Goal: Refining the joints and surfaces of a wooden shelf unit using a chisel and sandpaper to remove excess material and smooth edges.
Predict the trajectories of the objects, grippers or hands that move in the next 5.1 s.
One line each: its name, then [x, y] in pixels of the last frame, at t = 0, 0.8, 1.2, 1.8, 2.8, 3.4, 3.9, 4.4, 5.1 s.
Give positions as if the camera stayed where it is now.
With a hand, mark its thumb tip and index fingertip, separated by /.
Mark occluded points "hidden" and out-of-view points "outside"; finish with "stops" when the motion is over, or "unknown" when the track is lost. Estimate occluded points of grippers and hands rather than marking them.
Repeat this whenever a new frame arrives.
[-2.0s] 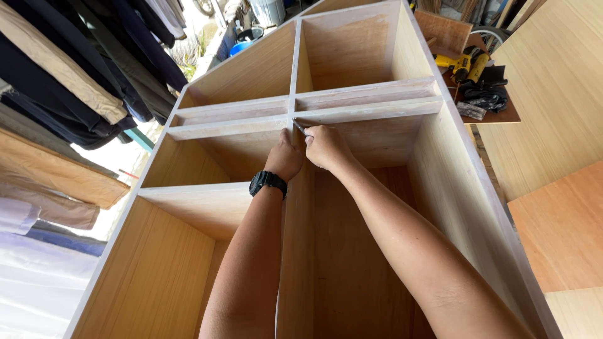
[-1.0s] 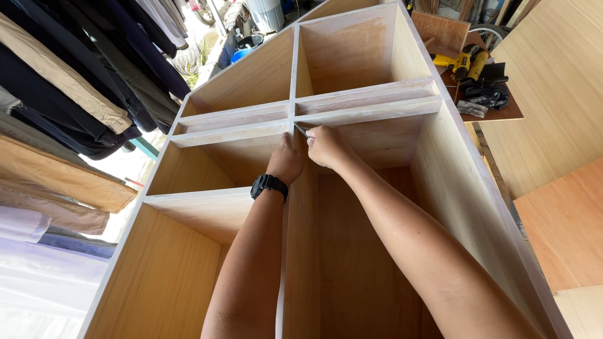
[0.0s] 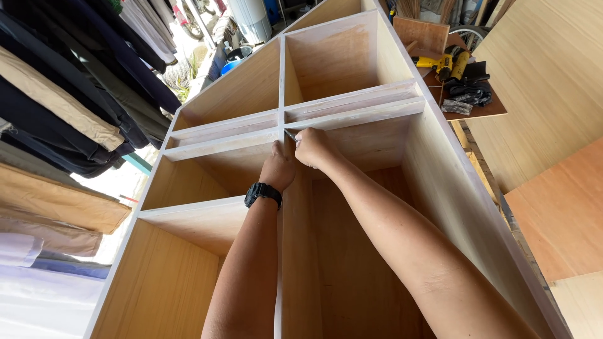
chisel with green handle: [295, 139] [308, 137] [300, 132] [307, 135] [300, 133] [301, 136] [299, 138] [302, 134] [305, 138]
right hand: [301, 146]/[297, 143] [316, 145]/[308, 138] [315, 144]/[311, 141] [317, 145]/[314, 142] [312, 137]/[309, 135] [309, 143]/[304, 138] [307, 144]/[307, 141] [314, 137]/[308, 135] [316, 147]/[311, 141]

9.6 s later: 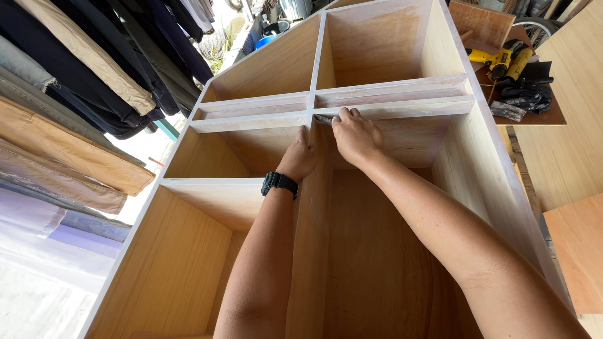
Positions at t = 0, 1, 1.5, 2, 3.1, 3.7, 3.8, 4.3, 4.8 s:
chisel with green handle: [332, 121] [335, 120] [348, 125] [347, 136] [333, 125] [336, 126] [333, 126] [335, 122] [342, 136]
left hand: [308, 147]/[299, 124] [313, 147]/[303, 126] [314, 149]/[304, 130] [312, 156]/[313, 152] [312, 152]/[308, 148] [309, 154]/[306, 148] [309, 153]/[306, 147] [313, 149]/[307, 145] [307, 149]/[309, 144]
right hand: [342, 130]/[338, 124] [344, 127]/[344, 131] [355, 131]/[354, 133] [351, 140]/[352, 144] [336, 128]/[342, 132] [339, 131]/[345, 136] [336, 130]/[342, 135] [337, 126]/[344, 130] [337, 141]/[338, 135]

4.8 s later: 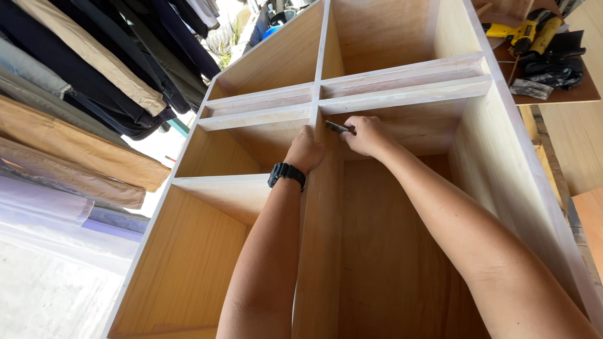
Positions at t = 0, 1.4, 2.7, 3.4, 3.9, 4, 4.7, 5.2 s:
chisel with green handle: [349, 130] [331, 124] [334, 127] [337, 137] [359, 145] [356, 150] [313, 173] [247, 261]
left hand: [312, 146]/[315, 140] [316, 145]/[311, 137] [318, 147]/[315, 140] [315, 144]/[311, 138] [321, 122]/[318, 120] [332, 125]/[320, 123] [271, 164]/[273, 176] [200, 301]/[203, 294]
right hand: [344, 136]/[345, 129] [334, 123]/[330, 120] [338, 127]/[332, 126] [339, 140]/[338, 135] [354, 150]/[353, 140] [352, 151]/[349, 141] [312, 175]/[313, 173] [252, 268]/[250, 264]

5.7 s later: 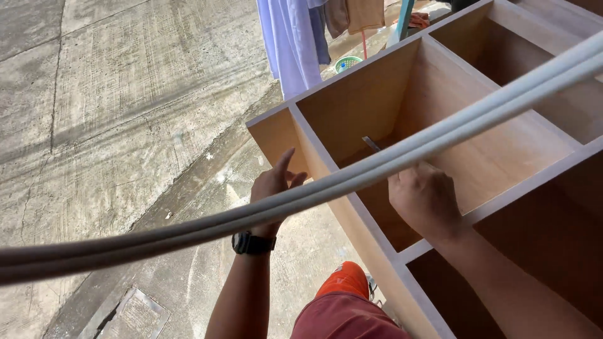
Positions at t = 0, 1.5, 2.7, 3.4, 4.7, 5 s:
chisel with green handle: [378, 150] [571, 169] [554, 170] [573, 167] [580, 167] [583, 165]
left hand: [305, 177]/[294, 151] [552, 193]/[544, 176] [533, 191]/[526, 176] [544, 185]/[543, 169] [551, 185]/[549, 171] [551, 185]/[548, 169]
right hand: [397, 171]/[404, 180] [535, 210]/[557, 200] [510, 216]/[516, 206] [486, 232]/[509, 228] [493, 220]/[494, 208] [496, 243]/[515, 236]

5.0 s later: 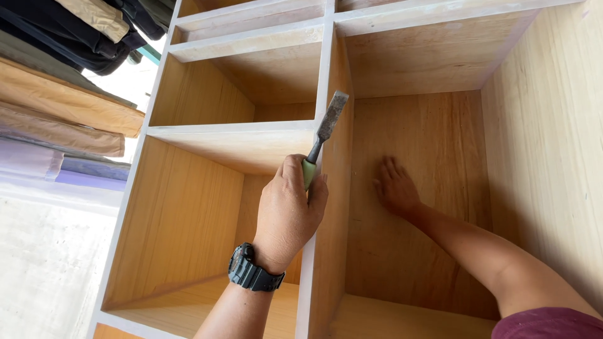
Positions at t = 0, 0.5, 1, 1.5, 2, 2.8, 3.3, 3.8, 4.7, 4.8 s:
chisel with green handle: [318, 145] [318, 146] [317, 147] [317, 148] [315, 147] [303, 138] hidden hidden [316, 142] [316, 141]
left hand: [318, 179]/[305, 169] [318, 179]/[305, 168] [316, 180]/[304, 168] [318, 181]/[304, 168] [316, 180]/[303, 167] [306, 172]/[291, 166] unknown
right hand: [372, 185]/[377, 166] [362, 181]/[360, 169] [355, 179]/[351, 178] [351, 179]/[355, 182] [356, 174]/[359, 176] [524, 44]/[528, 47] outside [577, 80]/[559, 94] [361, 156]/[361, 150] [361, 168]/[359, 163]

